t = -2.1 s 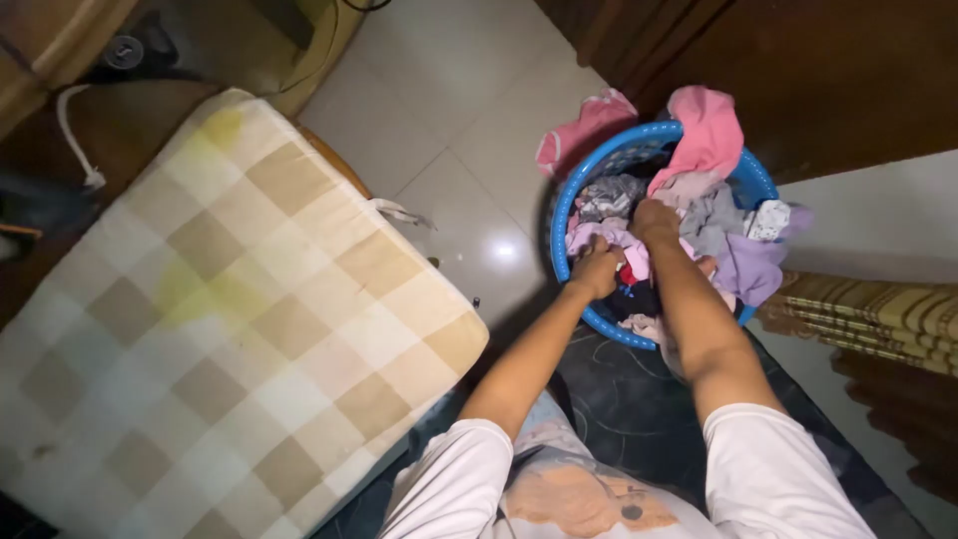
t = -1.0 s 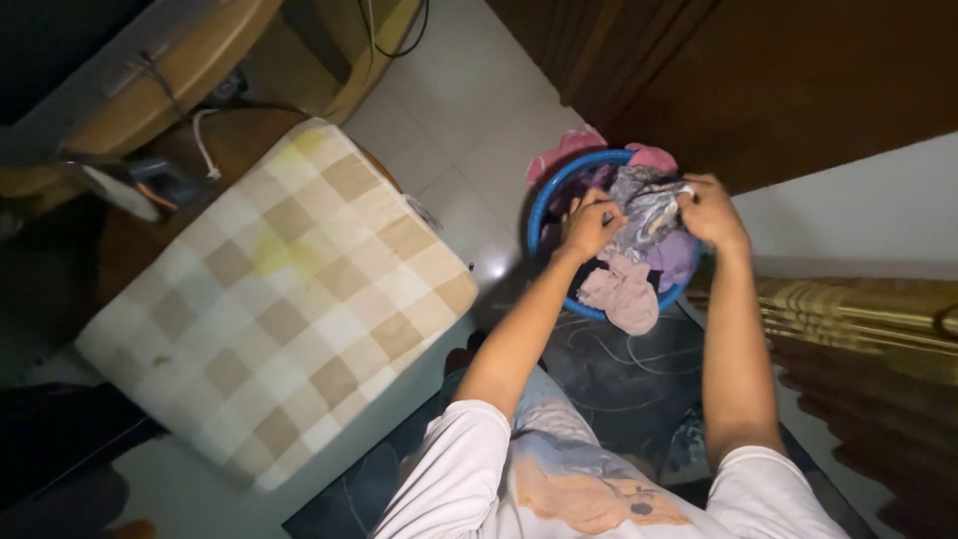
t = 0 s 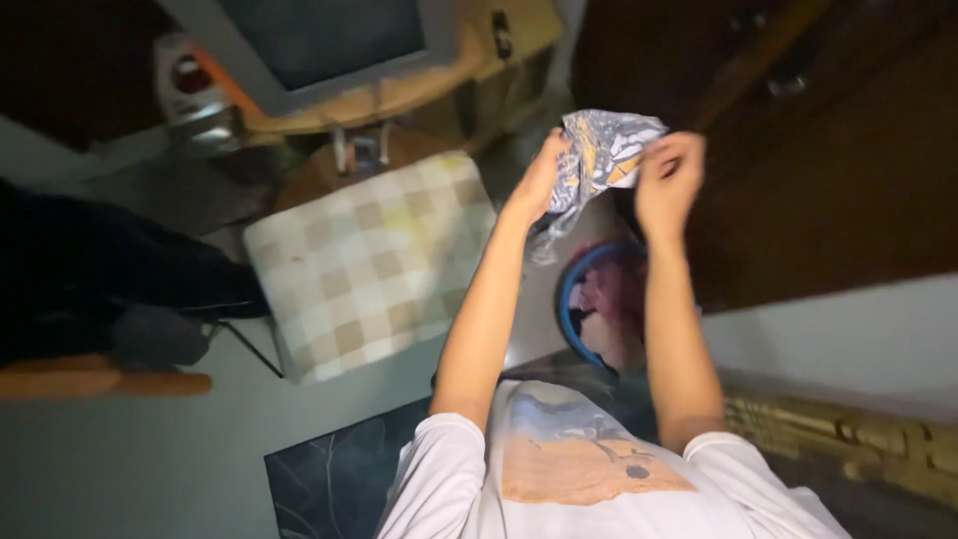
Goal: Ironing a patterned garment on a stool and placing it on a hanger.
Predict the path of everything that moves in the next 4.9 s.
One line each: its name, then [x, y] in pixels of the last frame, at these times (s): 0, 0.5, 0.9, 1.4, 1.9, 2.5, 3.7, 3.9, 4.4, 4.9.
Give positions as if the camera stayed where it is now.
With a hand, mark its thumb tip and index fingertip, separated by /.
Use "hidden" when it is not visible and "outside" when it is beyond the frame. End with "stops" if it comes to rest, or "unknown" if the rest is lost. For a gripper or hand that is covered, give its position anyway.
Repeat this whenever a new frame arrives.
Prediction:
grey patterned garment: [602, 157] [436, 179] [376, 206] [415, 174] [459, 187] [448, 185] [467, 275] [472, 288] [479, 294] [480, 301]
left hand: [566, 133]/[558, 124] [368, 137]/[358, 117] [362, 158]/[370, 134] [339, 160]/[316, 127] [331, 181]/[328, 162] [369, 213]/[371, 201] [404, 323]/[400, 333] [414, 336]/[411, 346] [411, 301]/[392, 288] [408, 295]/[401, 290]
right hand: [654, 150]/[657, 148] [506, 130]/[507, 123] [389, 199]/[378, 178] [484, 168]/[480, 153] [510, 155]/[515, 132] [535, 206]/[538, 197] [493, 302]/[501, 296] [504, 314]/[508, 310] [515, 272]/[534, 253] [523, 247]/[522, 233]

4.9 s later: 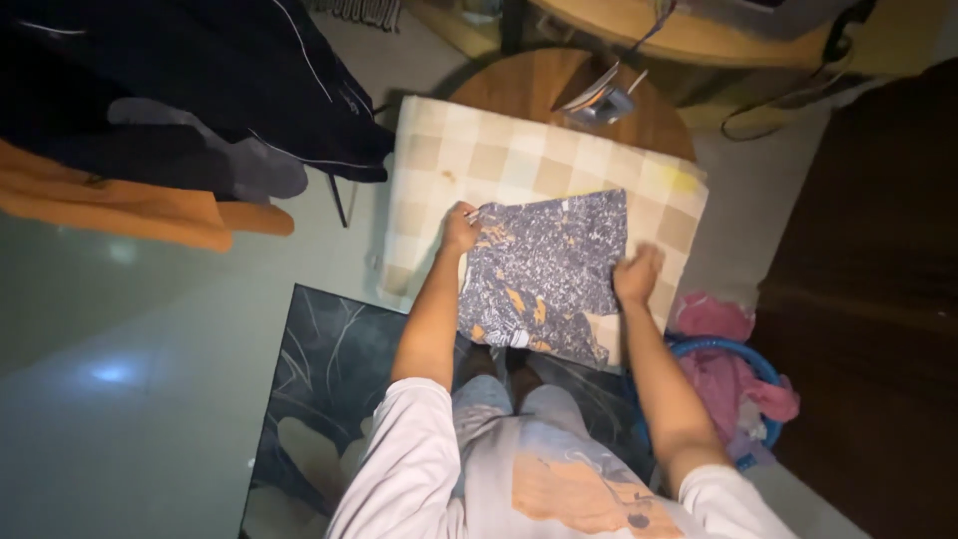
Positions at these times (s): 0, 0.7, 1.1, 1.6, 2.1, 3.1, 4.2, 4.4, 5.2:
grey patterned garment: [542, 273] [538, 285] [534, 264] [533, 263] [532, 273] [530, 257] [532, 250] [535, 259] [528, 261]
clothes iron: [600, 100] [600, 100] [600, 100] [600, 100] [600, 100] [574, 113] [541, 274] [511, 270] [522, 263]
left hand: [478, 223]/[474, 213] [487, 233]/[482, 225] [480, 216]/[452, 192] [481, 263]/[457, 230] [492, 260]/[498, 238] [495, 231]/[491, 203] [488, 262]/[474, 242] [491, 265]/[479, 243] [491, 288]/[471, 261]
right hand: [627, 261]/[637, 247] [616, 213]/[624, 209] [592, 218]/[603, 195] [554, 278]/[589, 229] [565, 261]/[578, 229] [592, 122]/[605, 110] [561, 250]/[579, 232] [536, 252]/[546, 230] [542, 250]/[558, 231]

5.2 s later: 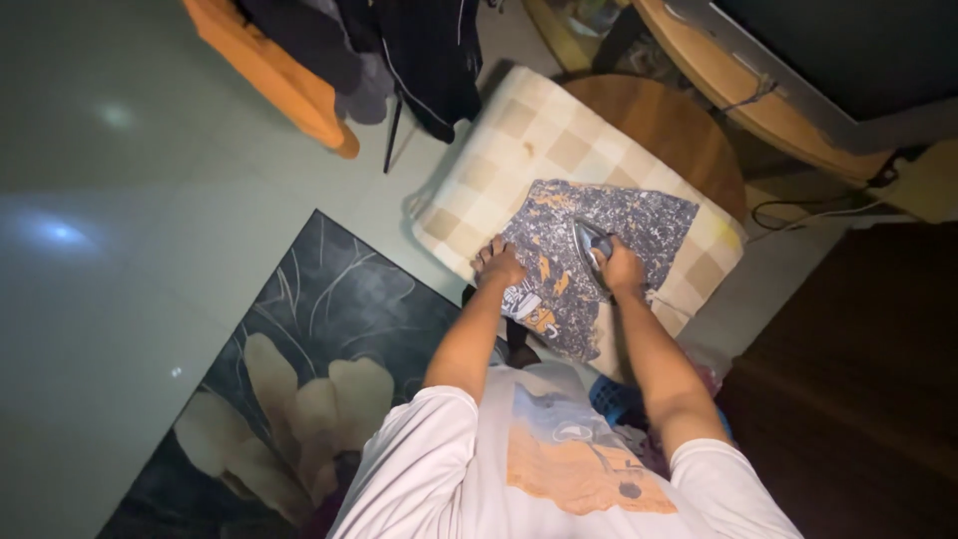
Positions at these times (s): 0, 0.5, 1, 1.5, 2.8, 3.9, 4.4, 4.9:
clothes iron: [597, 249] [571, 241] [562, 242] [563, 240] [609, 237] [620, 243] [610, 257] [611, 257]
left hand: [529, 272]/[516, 242] [509, 276]/[504, 234] [520, 269]/[507, 236] [499, 246]/[484, 227] [527, 236]/[530, 202] [530, 237]/[520, 197] [512, 233]/[505, 203] [512, 259]/[504, 218]
right hand: [592, 251]/[611, 239] [567, 245]/[581, 233] [560, 247]/[573, 233] [560, 245]/[574, 227] [602, 237]/[626, 232] [615, 246]/[633, 239] [603, 264]/[617, 250] [609, 256]/[627, 246]

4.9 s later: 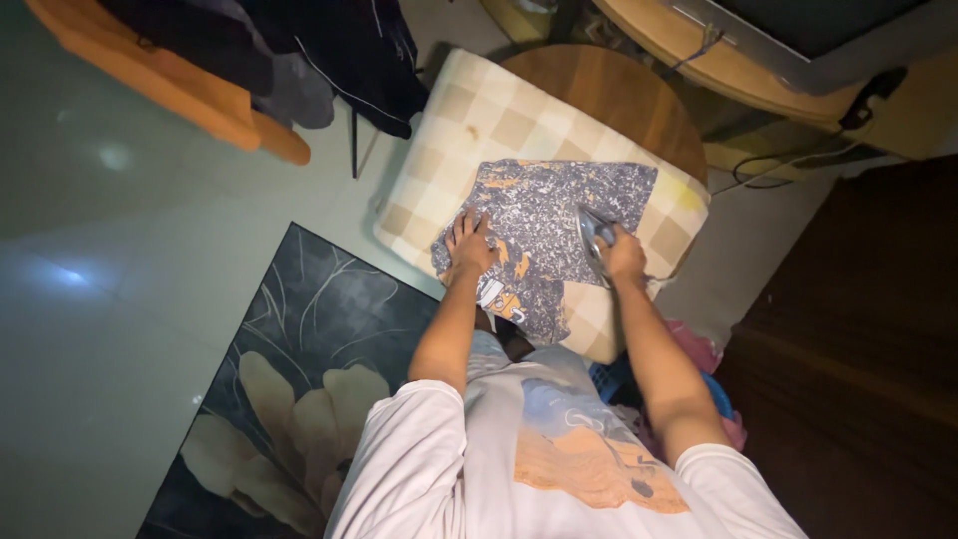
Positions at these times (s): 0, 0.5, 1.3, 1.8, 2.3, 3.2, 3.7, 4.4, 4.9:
clothes iron: [597, 238] [573, 248] [583, 239] [576, 253] [566, 245] [548, 217] [637, 219] [573, 215] [628, 232]
right hand: [594, 237]/[612, 225] [567, 251]/[581, 236] [578, 243]/[594, 229] [570, 261]/[582, 244] [562, 252]/[576, 235] [550, 223]/[556, 213] [634, 219]/[652, 219] [572, 219]/[582, 207] [626, 233]/[643, 223]

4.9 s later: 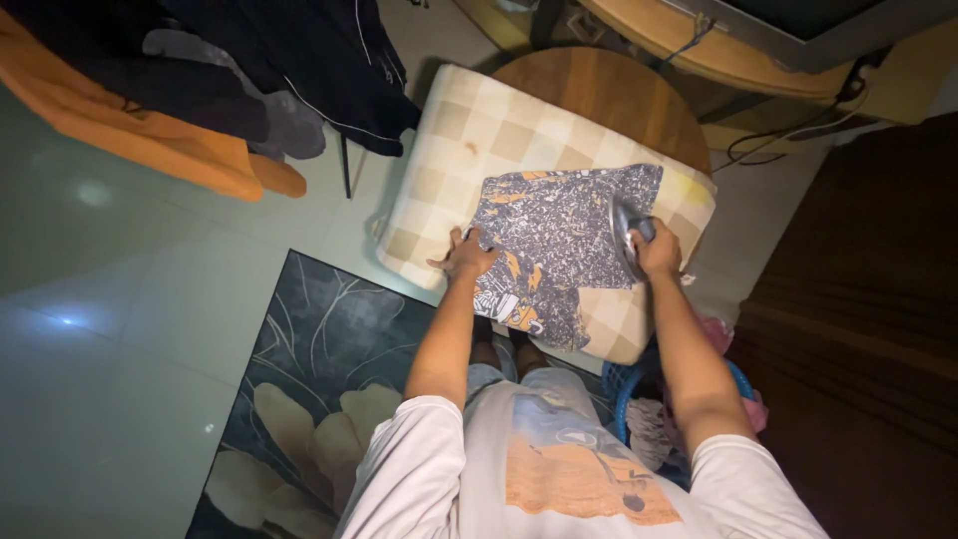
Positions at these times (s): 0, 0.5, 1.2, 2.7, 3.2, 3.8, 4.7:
grey patterned garment: [552, 247] [547, 246] [577, 245] [604, 249] [601, 252] [590, 252] [551, 196]
clothes iron: [633, 232] [655, 231] [723, 143] [715, 107] [711, 122] [708, 109] [708, 109]
left hand: [500, 253]/[476, 226] [493, 248]/[465, 225] [529, 206]/[507, 175] [561, 200]/[555, 184] [564, 195]/[550, 191] [588, 192]/[588, 188] [551, 205]/[485, 152]
right hand: [631, 232]/[648, 220] [661, 235]/[673, 219] [718, 153]/[743, 139] [700, 121]/[719, 121] [695, 141]/[732, 127] [600, 230]/[604, 227] [614, 228]/[615, 225]

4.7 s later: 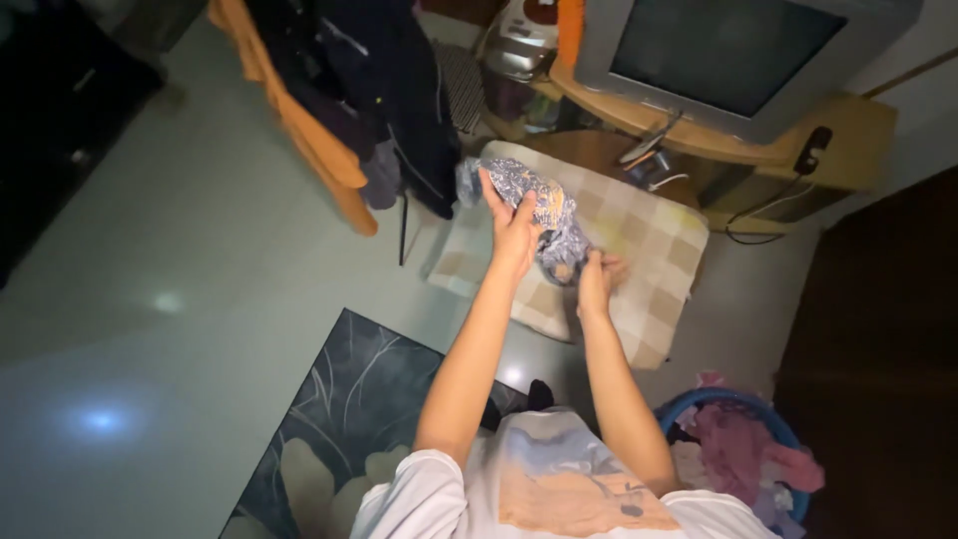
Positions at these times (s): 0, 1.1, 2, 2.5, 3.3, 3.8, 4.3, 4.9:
grey patterned garment: [539, 213] [517, 249] [554, 219] [621, 281] [641, 290] [612, 302] [573, 302] [572, 284]
left hand: [534, 198]/[488, 170] [504, 264]/[459, 202] [505, 214]/[493, 178] [586, 249]/[588, 238] [545, 243]/[535, 220] [536, 222]/[533, 214] [523, 222]/[516, 207] [528, 265]/[509, 262]
right hand: [594, 248]/[596, 251] [555, 275]/[533, 254] [622, 230]/[617, 211] [657, 227]/[666, 218] [741, 306]/[751, 304] [696, 273]/[711, 275] [661, 252]/[657, 251] [602, 281]/[628, 260]

